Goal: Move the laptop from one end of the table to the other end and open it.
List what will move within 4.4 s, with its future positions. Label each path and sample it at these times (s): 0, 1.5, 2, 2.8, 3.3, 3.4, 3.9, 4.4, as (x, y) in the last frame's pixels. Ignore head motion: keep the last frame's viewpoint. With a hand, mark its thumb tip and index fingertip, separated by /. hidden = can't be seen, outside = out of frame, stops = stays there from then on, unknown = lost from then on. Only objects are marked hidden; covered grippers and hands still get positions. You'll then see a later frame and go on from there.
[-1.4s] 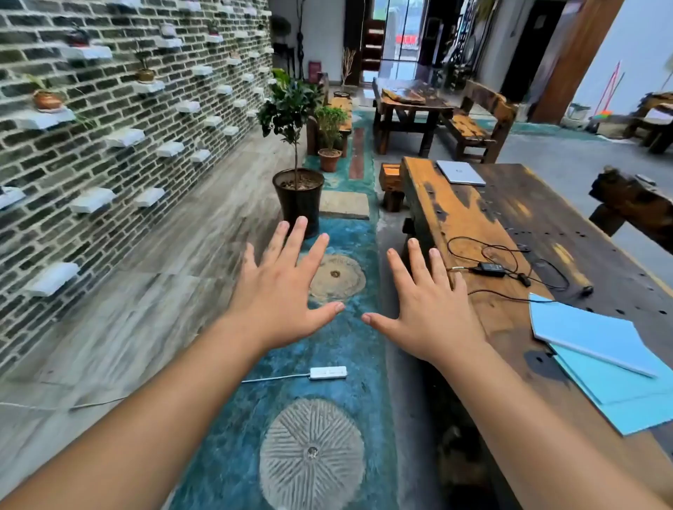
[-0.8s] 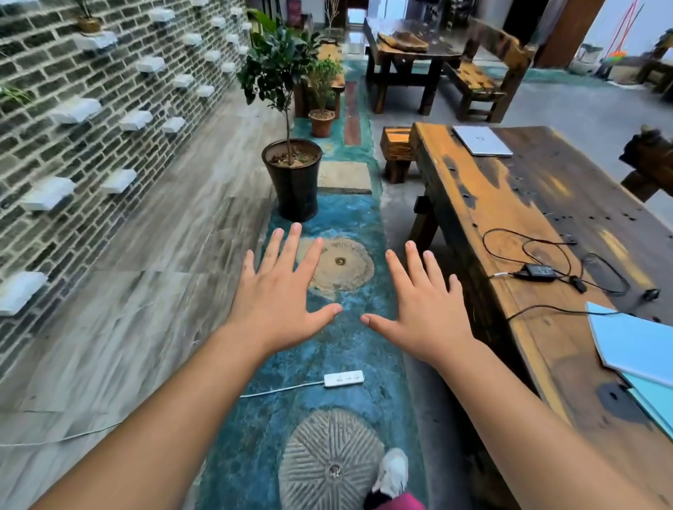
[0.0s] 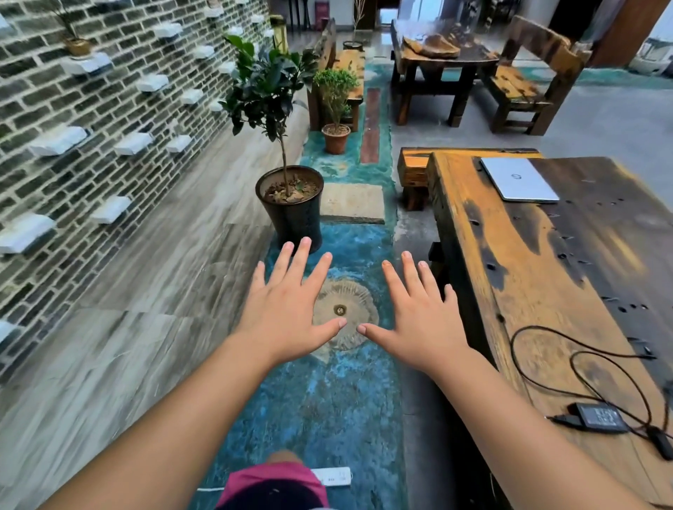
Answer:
left hand: (346, 316)/(327, 247) (385, 116)/(380, 96) (412, 104)/(413, 90) (460, 106)/(480, 100) (481, 124)/(499, 120) (485, 127)/(502, 124) (499, 150)/(508, 149) (508, 160)/(512, 161)
right hand: (357, 323)/(388, 258) (393, 127)/(409, 113) (416, 121)/(435, 109) (461, 123)/(492, 127) (484, 139)/(514, 143) (486, 143)/(517, 147) (508, 164)/(534, 174) (525, 187)/(530, 197)

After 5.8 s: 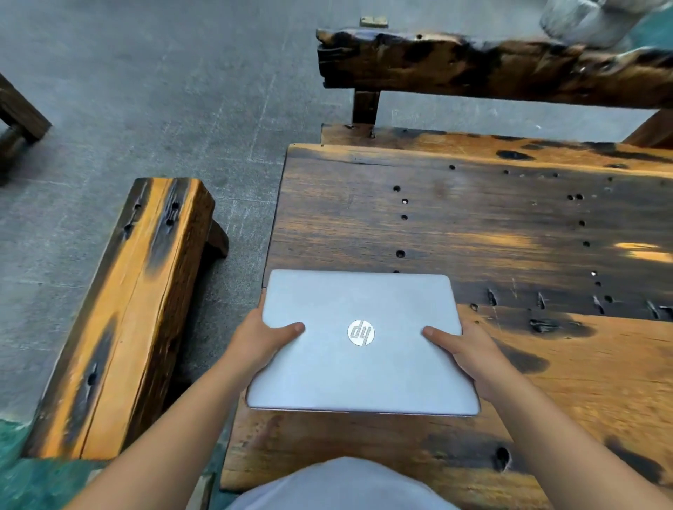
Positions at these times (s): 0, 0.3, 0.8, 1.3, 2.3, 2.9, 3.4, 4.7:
silver HP laptop: (361, 336) (376, 384) (421, 470) outside outside outside outside outside
left hand: (305, 327)/(296, 315) (305, 371)/(299, 365) (328, 454)/(321, 446) (421, 474)/(394, 433) outside outside outside (646, 364)/(609, 356)
right hand: (423, 328)/(423, 321) (458, 374)/(453, 353) (523, 460)/(515, 447) outside outside outside outside outside

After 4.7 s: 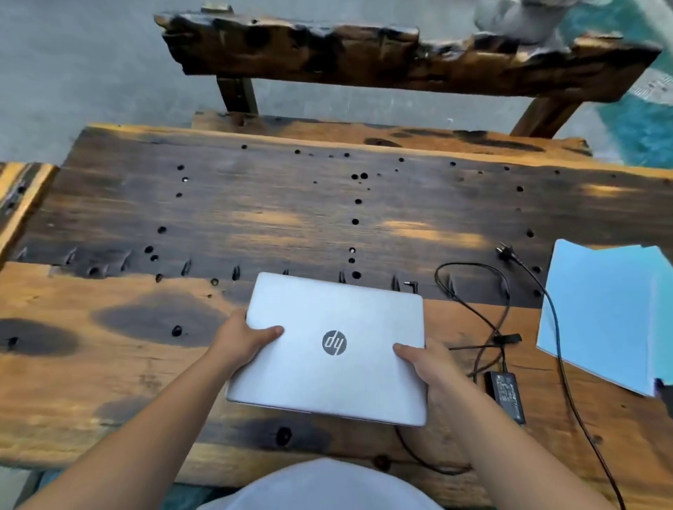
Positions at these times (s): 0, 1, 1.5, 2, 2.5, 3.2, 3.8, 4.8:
silver HP laptop: (333, 345) (329, 318) (329, 319) (328, 319) (329, 314) stops
left hand: (283, 326)/(264, 321) (287, 297)/(266, 299) (285, 302)/(263, 300) (271, 310)/(260, 306) (261, 339)/(258, 338) (255, 325)/(253, 335) (241, 335)/(252, 335) (286, 360)/(291, 365)
right hand: (393, 348)/(395, 343) (377, 307)/(393, 304) (376, 310)/(394, 306) (377, 321)/(394, 313) (382, 359)/(387, 349) (349, 363)/(364, 328) (322, 351)/(322, 343) (325, 353)/(324, 353)

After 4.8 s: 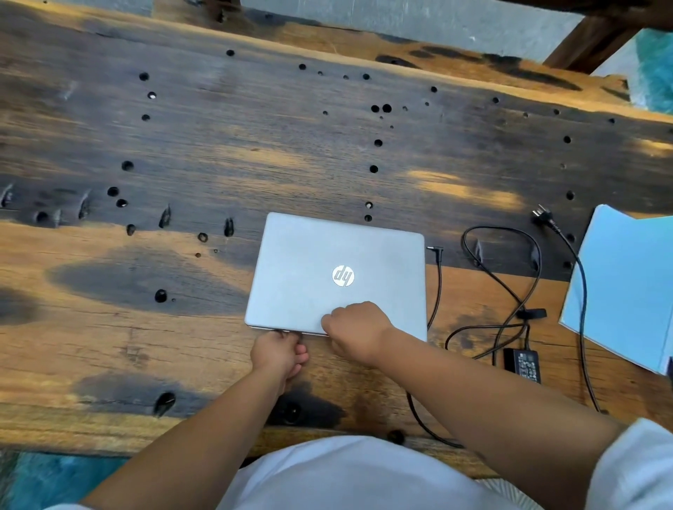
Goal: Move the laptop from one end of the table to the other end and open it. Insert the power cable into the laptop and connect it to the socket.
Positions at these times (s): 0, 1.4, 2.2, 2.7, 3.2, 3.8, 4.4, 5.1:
silver HP laptop: (342, 277) (344, 240) (345, 236) (344, 229) stops
black power adapter with cable: (524, 365) (524, 365) (524, 365) (524, 365) (524, 365) (524, 365) (512, 382) (513, 379)
left hand: (293, 332)/(299, 339) (298, 325)/(299, 339) (303, 327)/(302, 347) (364, 344)/(340, 294) (442, 361)/(422, 291) (436, 289)/(419, 249) (418, 270)/(404, 238) (417, 271)/(404, 238)
right hand: (341, 330)/(340, 330) (366, 120)/(375, 124) (362, 147)/(374, 116) (412, 319)/(439, 270) (461, 360)/(492, 304) (464, 275)/(455, 268) (432, 248)/(433, 247) (429, 248)/(428, 246)

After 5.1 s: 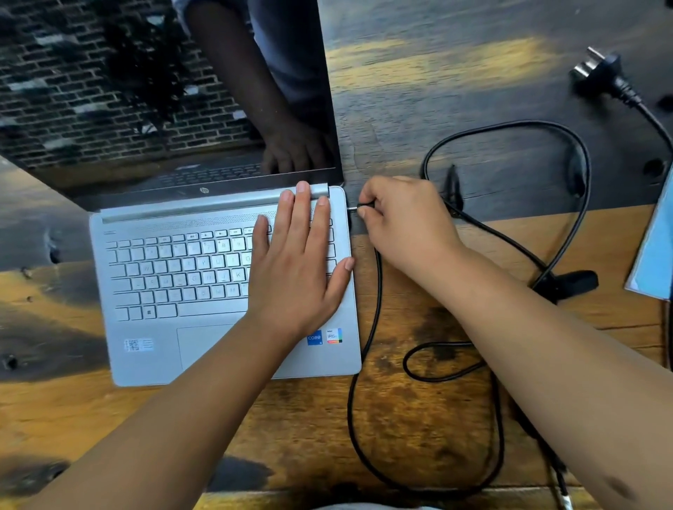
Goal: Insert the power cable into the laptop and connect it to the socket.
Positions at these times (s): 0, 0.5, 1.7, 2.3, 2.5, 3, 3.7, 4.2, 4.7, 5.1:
black power adapter with cable: (523, 415) (521, 415) (493, 393) (552, 410) stops
left hand: (344, 252)/(315, 198) (343, 253)/(314, 198) (344, 254)/(315, 198) (347, 258)/(318, 202) (354, 275)/(324, 207) (353, 491)/(305, 348) outside outside outside outside
right hand: (361, 205)/(362, 200) (359, 200)/(361, 197) (363, 201)/(360, 204) (370, 222)/(371, 195) (387, 246)/(394, 202) (357, 426)/(401, 296) outside/(469, 509) outside outside outside

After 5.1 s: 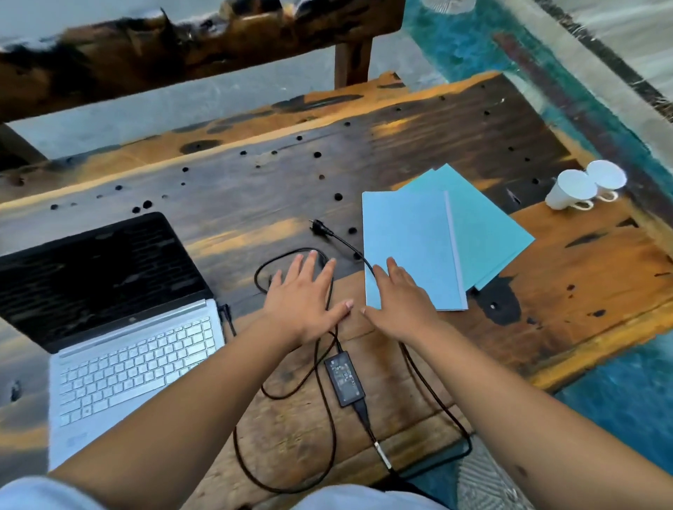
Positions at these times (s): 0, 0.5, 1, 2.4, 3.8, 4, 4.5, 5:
black power adapter with cable: (344, 379) (345, 386) (344, 380) (327, 489) (364, 422) (360, 457) outside outside
left hand: (350, 298)/(331, 256) (345, 252)/(329, 252) (342, 244)/(341, 247) outside outside outside outside outside
right hand: (362, 304)/(377, 262) (353, 257)/(364, 258) (356, 264)/(356, 276) outside outside outside outside outside

